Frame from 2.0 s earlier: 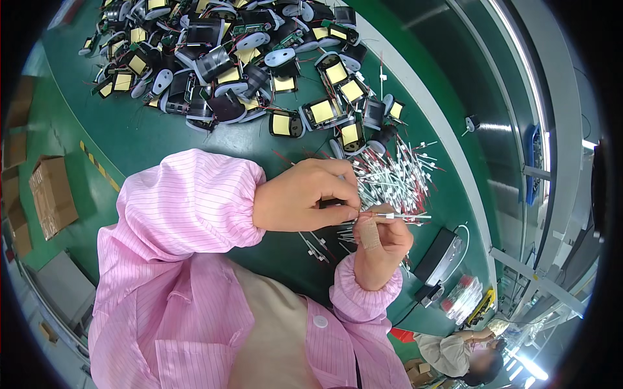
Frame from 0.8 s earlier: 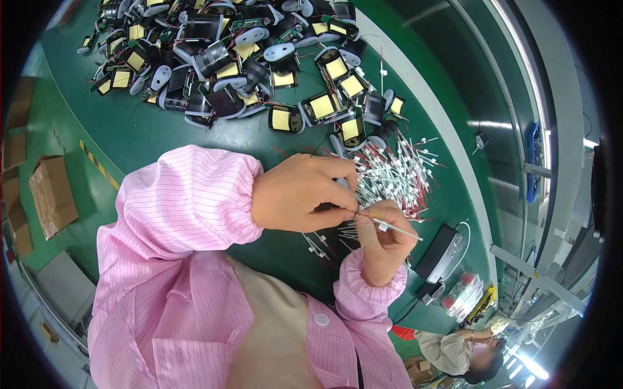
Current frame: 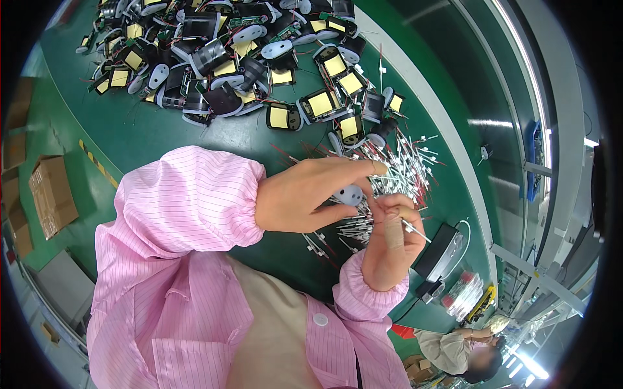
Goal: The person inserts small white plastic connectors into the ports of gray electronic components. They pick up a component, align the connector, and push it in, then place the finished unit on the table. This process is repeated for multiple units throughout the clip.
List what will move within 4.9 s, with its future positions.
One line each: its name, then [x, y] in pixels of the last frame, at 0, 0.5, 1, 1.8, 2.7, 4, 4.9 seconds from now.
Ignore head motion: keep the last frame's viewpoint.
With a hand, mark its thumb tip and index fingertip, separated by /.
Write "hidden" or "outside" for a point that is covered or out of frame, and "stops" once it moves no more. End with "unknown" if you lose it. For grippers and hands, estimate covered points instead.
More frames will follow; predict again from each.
black component with gray end cap: [345, 195] [346, 205] [345, 204] [345, 206] [338, 196] [343, 210] [343, 213]
white connector with red wires: [408, 227] [390, 239] [386, 239] [381, 235] [393, 239] [387, 248] [381, 248]
left hand: [349, 211]/[384, 169] [344, 219]/[383, 169] [347, 219]/[384, 168] [345, 219]/[388, 172] [348, 214]/[357, 206] [344, 232]/[359, 203] [340, 232]/[363, 211]
right hand: [384, 213]/[389, 212] [363, 222]/[371, 219] [363, 222]/[369, 218] [358, 220]/[366, 218] [365, 224]/[374, 219] [366, 229]/[371, 229] [359, 229]/[368, 228]

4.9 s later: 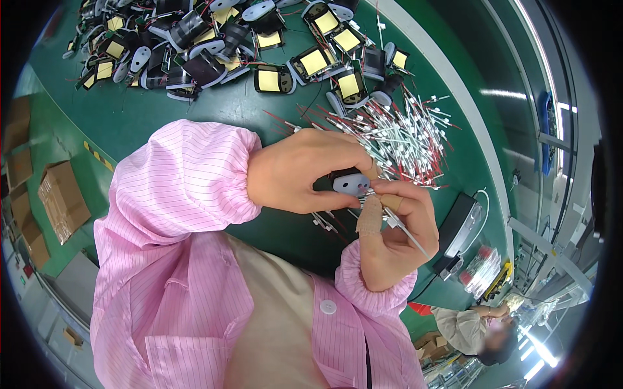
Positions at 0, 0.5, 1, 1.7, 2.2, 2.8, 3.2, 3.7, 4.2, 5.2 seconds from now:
black component with gray end cap: [349, 182] [357, 185] [357, 189] [351, 190] [340, 174] [347, 155] [354, 161] [391, 144] [504, 95] [504, 95]
white connector with red wires: [393, 220] [388, 217] [385, 218] [378, 217] [404, 185] [379, 175] [365, 175] [405, 172] hidden hidden
black component with gray end cap: [273, 80] [273, 80] [273, 80] [273, 80] [273, 80] [273, 80] [273, 80] [270, 79] [267, 78] [335, 137]
white connector with red wires: hidden hidden hidden hidden [328, 210] [328, 210] [328, 210] [328, 210] [324, 209] [384, 207]
left hand: [347, 204]/[371, 178] [344, 200]/[371, 179] [343, 201]/[368, 181] [341, 199]/[367, 181] [338, 199]/[379, 165] [342, 181]/[372, 150] [342, 180]/[357, 159] [323, 99]/[338, 78] [289, 94]/[301, 66] [346, 159]/[372, 150]
right hand: [367, 199]/[378, 198] [365, 198]/[377, 199] [365, 199]/[376, 199] [360, 199]/[371, 197] [376, 198]/[406, 166] [372, 188]/[373, 178] [360, 180]/[365, 173] [414, 172]/[403, 170] [332, 214]/[334, 201] [390, 206]/[392, 196]

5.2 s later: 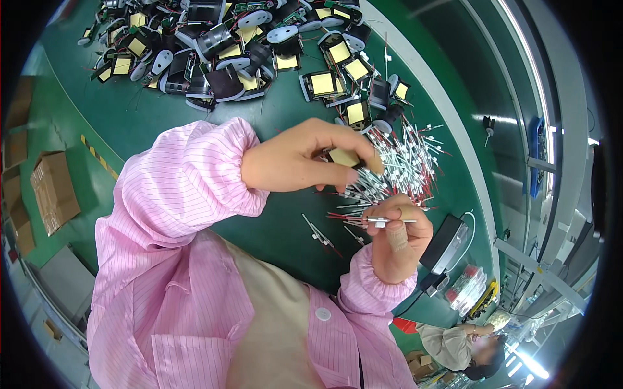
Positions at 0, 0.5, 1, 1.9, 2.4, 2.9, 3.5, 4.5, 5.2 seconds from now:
black component with gray end cap: [341, 159] [345, 172] [344, 169] [350, 175] [360, 188] [359, 194] [357, 198] [345, 187] [353, 177]
white connector with red wires: [381, 222] [372, 209] [396, 214] [414, 217] [412, 236] [408, 240] [405, 236] [370, 197] [367, 189]
left hand: [349, 178]/[372, 172] [349, 211]/[351, 206] [346, 205]/[353, 202] [350, 196]/[376, 164] [351, 215]/[369, 191] [351, 220]/[368, 195] [349, 221]/[370, 199] [341, 212]/[373, 179] [346, 191]/[364, 170]
right hand: [385, 222]/[387, 213] [370, 214]/[374, 204] [360, 218]/[373, 204] [385, 206]/[390, 203] [377, 216]/[388, 214] [370, 222]/[385, 212] [371, 219]/[385, 211] [373, 207]/[376, 194] [365, 192]/[368, 187]

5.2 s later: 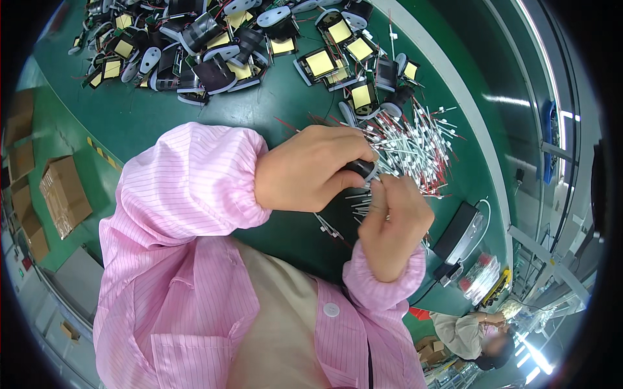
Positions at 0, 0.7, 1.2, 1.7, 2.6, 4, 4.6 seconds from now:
black component with gray end cap: [360, 170] [468, 125] [491, 187] stops
white connector with red wires: [378, 180] [473, 150] hidden hidden hidden hidden hidden
black component with gray end cap: [319, 63] [319, 63] [332, 65] [324, 88] [336, 174] [350, 166] [366, 192]
white connector with red wires: [334, 233] [334, 233] [333, 229] [377, 220] [378, 201] [422, 217] [426, 234]
left hand: [355, 182]/[374, 159] [311, 74]/[317, 59] [330, 85]/[330, 69] [306, 93]/[340, 68] [357, 204]/[361, 202] [356, 196]/[369, 191] [368, 212]/[384, 186]
right hand: [376, 182]/[378, 177] [479, 156]/[462, 142] [337, 233]/[342, 225] [363, 219]/[363, 209] [383, 207]/[390, 198] [387, 205]/[397, 200] [390, 212]/[402, 210]

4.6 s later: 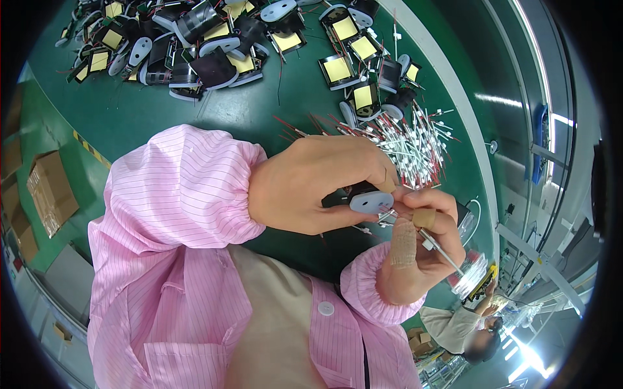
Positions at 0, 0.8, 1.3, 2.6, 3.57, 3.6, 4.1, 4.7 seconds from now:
white connector with red wires: [429, 242] [416, 246] [410, 247] [405, 247] [408, 249] [408, 249] [405, 246] [395, 216]
right hand: [391, 217]/[404, 216] [391, 215]/[397, 214] [386, 219]/[399, 211] [384, 217]/[397, 208] [384, 219]/[397, 211] [384, 219]/[396, 211] [383, 216]/[394, 210] [384, 217]/[400, 200]

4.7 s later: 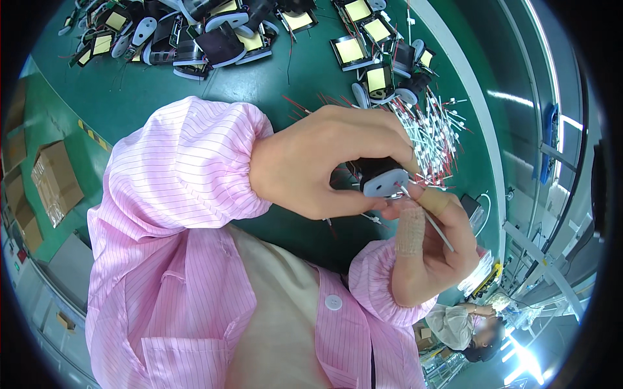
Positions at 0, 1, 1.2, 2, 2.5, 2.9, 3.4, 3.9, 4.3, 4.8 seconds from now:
black component with gray end cap: [382, 177] [368, 146] [373, 152] [499, 73] stops
white connector with red wires: [414, 201] [396, 166] [401, 172] [509, 66] hidden hidden hidden hidden hidden hidden
black component with gray end cap: [221, 46] [221, 46] [221, 46] [212, 40] [221, 9] [329, 91] [328, 166] [323, 163] [323, 154] [324, 163]
white connector with red wires: [328, 222] [328, 222] [328, 222] [328, 222] [322, 217] [397, 202] [386, 201] [392, 200] [398, 195] [396, 202]
left hand: [375, 204]/[411, 167] [365, 171]/[376, 146] [368, 174]/[381, 148] [201, 71]/[240, 34] [221, 18]/outside [329, 68]/[365, 73] [350, 197]/[351, 196] [342, 186]/[345, 192] [349, 172]/[355, 174] [345, 180]/[354, 182]
right hand: [398, 204]/[415, 187] [392, 175]/[394, 170] [392, 178]/[396, 171] [476, 129]/[468, 122] [323, 220]/[333, 222] [394, 191]/[400, 182] [381, 196]/[388, 182] [376, 197]/[386, 187] [352, 214]/[370, 164] [361, 192]/[368, 183]

